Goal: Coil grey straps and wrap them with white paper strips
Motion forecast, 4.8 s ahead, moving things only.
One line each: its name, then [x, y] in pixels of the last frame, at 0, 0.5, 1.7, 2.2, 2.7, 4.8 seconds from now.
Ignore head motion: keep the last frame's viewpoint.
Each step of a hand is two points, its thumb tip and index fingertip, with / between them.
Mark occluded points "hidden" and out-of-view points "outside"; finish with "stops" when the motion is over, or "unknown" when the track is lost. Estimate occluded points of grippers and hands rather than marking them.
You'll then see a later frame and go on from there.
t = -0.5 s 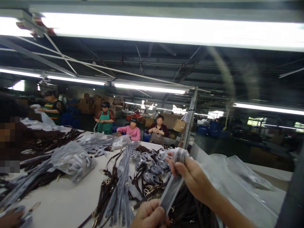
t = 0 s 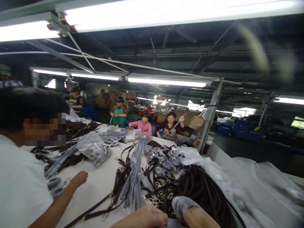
grey strap in plastic sleeve: [181, 208] outside outside outside outside outside
left hand: [173, 223]/outside outside outside outside/[141, 224] outside outside

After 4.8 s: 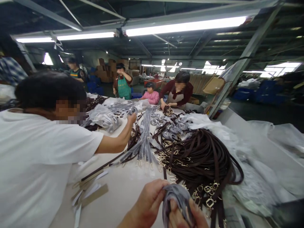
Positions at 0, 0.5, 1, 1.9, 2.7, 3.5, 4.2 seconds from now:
grey strap in plastic sleeve: [177, 199] [176, 189] [170, 184] [164, 188] [157, 179] [165, 184] [168, 211]
left hand: [167, 190]/[173, 199] [164, 183]/[175, 183] [161, 187]/[163, 174] [160, 177]/[163, 170] [149, 173]/[149, 165] [156, 180]/[157, 169] [167, 208]/[171, 191]

